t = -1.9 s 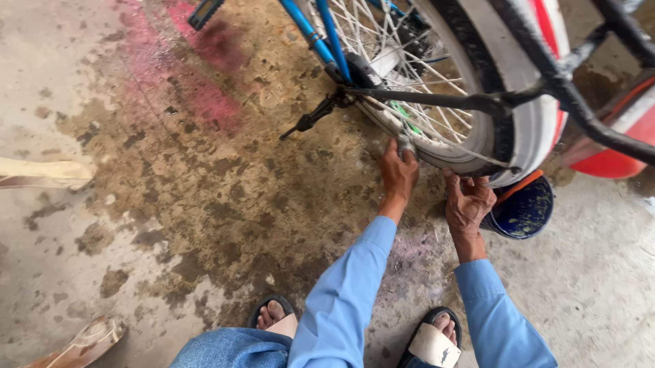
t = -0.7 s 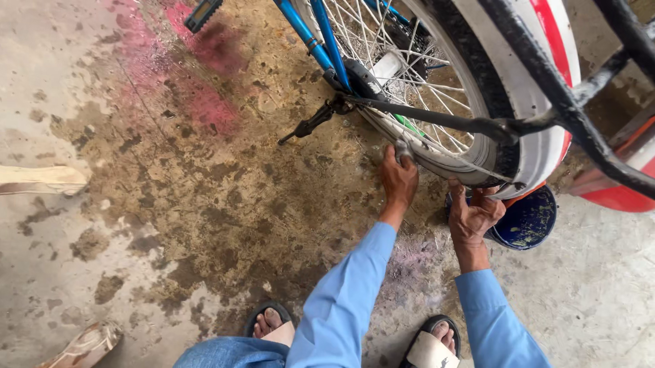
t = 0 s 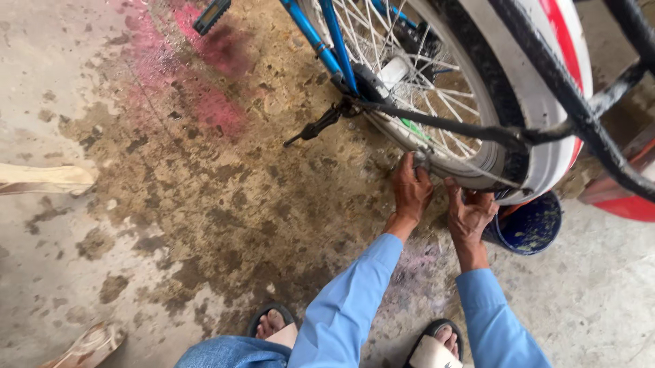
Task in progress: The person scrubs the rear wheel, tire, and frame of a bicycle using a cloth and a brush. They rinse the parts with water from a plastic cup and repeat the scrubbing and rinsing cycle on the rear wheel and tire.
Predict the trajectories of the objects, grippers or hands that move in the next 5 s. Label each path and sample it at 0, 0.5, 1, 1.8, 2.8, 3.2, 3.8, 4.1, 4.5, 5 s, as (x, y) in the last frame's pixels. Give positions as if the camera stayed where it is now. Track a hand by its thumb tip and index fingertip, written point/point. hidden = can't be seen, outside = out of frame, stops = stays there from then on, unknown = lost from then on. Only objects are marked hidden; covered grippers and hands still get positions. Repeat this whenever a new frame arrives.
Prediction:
grey cloth rag: (420, 160) (382, 150) (371, 130) (384, 131) (432, 165) (427, 185) (402, 165) (409, 157) (393, 188) (391, 193)
left hand: (416, 160)/(417, 156) (379, 150)/(380, 138) (371, 127)/(367, 119) (384, 138)/(379, 129) (439, 170)/(437, 158) (427, 185)/(425, 171) (401, 170)/(392, 148) (392, 185)/(381, 161) (377, 179)/(373, 170) (377, 175)/(363, 159)
right hand: (450, 181)/(467, 170) (430, 179)/(441, 168) (455, 190)/(470, 176) (454, 186)/(463, 179) (446, 196)/(447, 184) (433, 198)/(431, 193) (413, 167)/(411, 158) (409, 164)/(422, 146) (409, 187)/(406, 190) (413, 175)/(409, 164)

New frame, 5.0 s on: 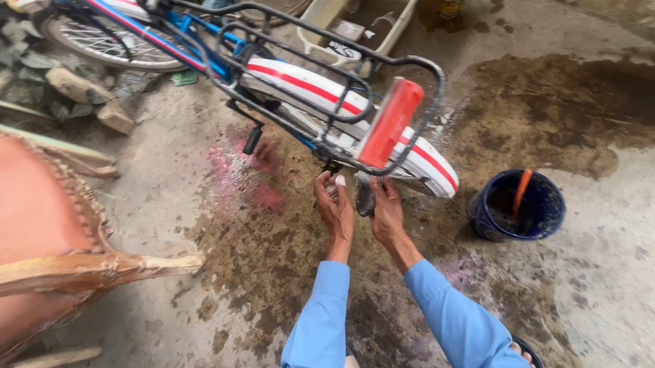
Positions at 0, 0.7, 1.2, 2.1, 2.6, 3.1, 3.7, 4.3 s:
grey cloth rag: (364, 193) (394, 168) (381, 73) (328, 127) (302, 99) (289, 91) (328, 114) (264, 74)
left hand: (340, 181)/(331, 173) (350, 170)/(358, 168) (339, 147)/(339, 141) (298, 131)/(300, 126) (304, 100)/(307, 96) (287, 92)/(290, 87) (326, 117)/(329, 112) (241, 100)/(261, 77)
right hand: (377, 177)/(375, 169) (401, 185)/(407, 179) (389, 118)/(381, 97) (326, 143)/(334, 137) (307, 106)/(304, 89) (316, 113)/(309, 96) (327, 134)/(331, 132) (269, 86)/(271, 85)

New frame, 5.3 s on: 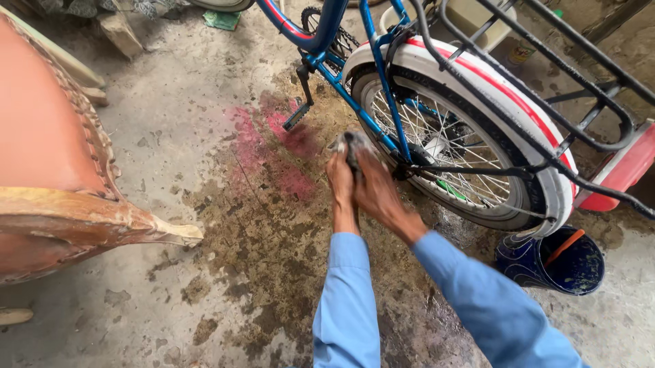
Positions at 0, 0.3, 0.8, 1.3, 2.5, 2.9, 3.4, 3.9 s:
grey cloth rag: (351, 146) (355, 137) (347, 135) (354, 115) (388, 189) (479, 217) (394, 204) (391, 191)
left hand: (340, 145)/(349, 142) (331, 120)/(345, 116) (340, 127)/(336, 127) (364, 133)/(359, 128) (398, 203)/(399, 190) (494, 232)/(488, 215) (397, 213)/(405, 209) (394, 192)/(399, 189)
right hand: (354, 173)/(353, 148) (407, 253)/(404, 225) (408, 264)/(405, 244) (411, 268)/(403, 253) (414, 268)/(410, 266) (437, 252)/(438, 235) (431, 267)/(425, 253) (428, 270)/(422, 257)

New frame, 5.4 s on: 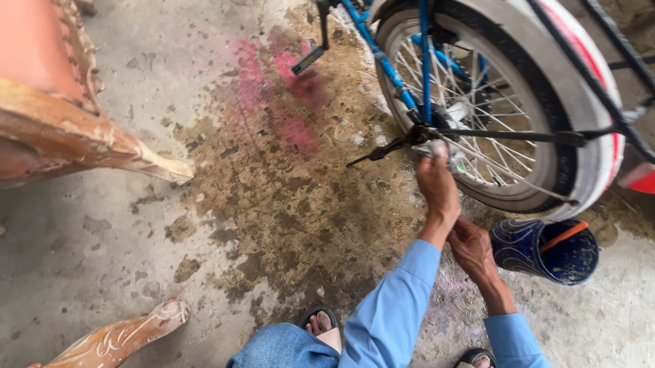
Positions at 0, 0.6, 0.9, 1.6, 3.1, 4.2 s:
grey cloth rag: (438, 151) (476, 166) (481, 147) (475, 146) (478, 182) (462, 187)
left hand: (440, 148)/(451, 154) (462, 148)/(483, 169) (491, 148)/(492, 171) (470, 156)/(460, 148) (397, 97)/(386, 73) (395, 94)/(394, 81)
right hand: (447, 229)/(445, 220) (481, 196)/(492, 176) (464, 175)/(464, 173) (481, 151)/(468, 147) (487, 186)/(475, 184) (473, 189)/(463, 184)

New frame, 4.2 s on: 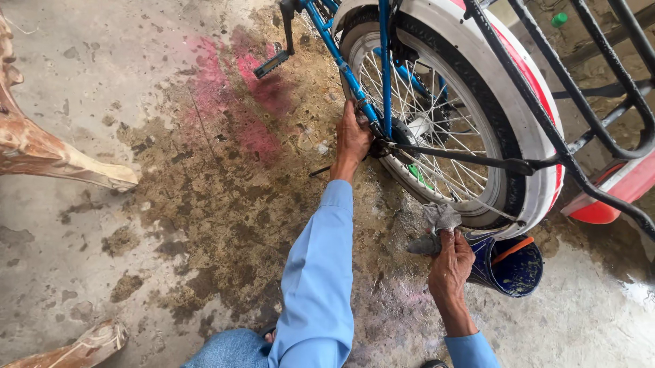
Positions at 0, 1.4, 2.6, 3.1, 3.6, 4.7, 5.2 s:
grey cloth rag: (437, 225) (418, 205) (440, 196) (423, 236) (461, 252) (416, 236) (404, 235)
left hand: (367, 121)/(366, 107) (393, 132)/(392, 138) (419, 183)/(413, 175) (410, 185)/(410, 181) (435, 213)/(435, 203) (414, 211)/(409, 186) (407, 185)/(404, 161)
right hand: (448, 227)/(438, 221) (424, 208)/(418, 209) (431, 205)/(429, 197) (425, 244)/(420, 242) (462, 251)/(467, 248) (420, 236)/(420, 221) (410, 238)/(411, 220)

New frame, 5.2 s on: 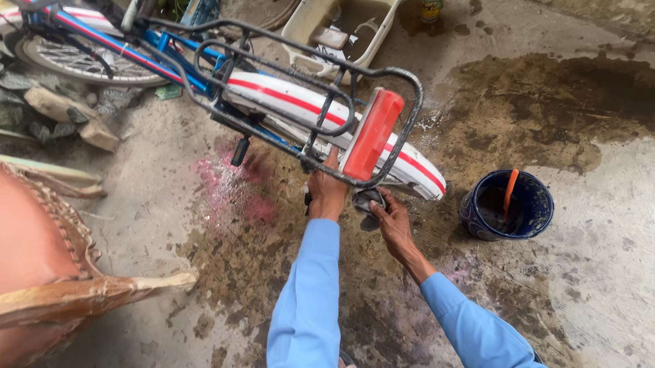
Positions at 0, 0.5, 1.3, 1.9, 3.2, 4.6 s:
grey cloth rag: (368, 204) (367, 201) (359, 194) (357, 192) (342, 188) (368, 220)
left hand: (344, 166)/(336, 150) (337, 172)/(327, 158) (335, 191)/(344, 189) (354, 188)/(354, 183) (331, 174)/(327, 169) (362, 210)/(382, 205)
right hand: (371, 204)/(372, 190) (373, 198)/(371, 193) (376, 201)/(377, 186) (363, 203)/(363, 192) (343, 186)/(345, 181) (375, 203)/(374, 213)

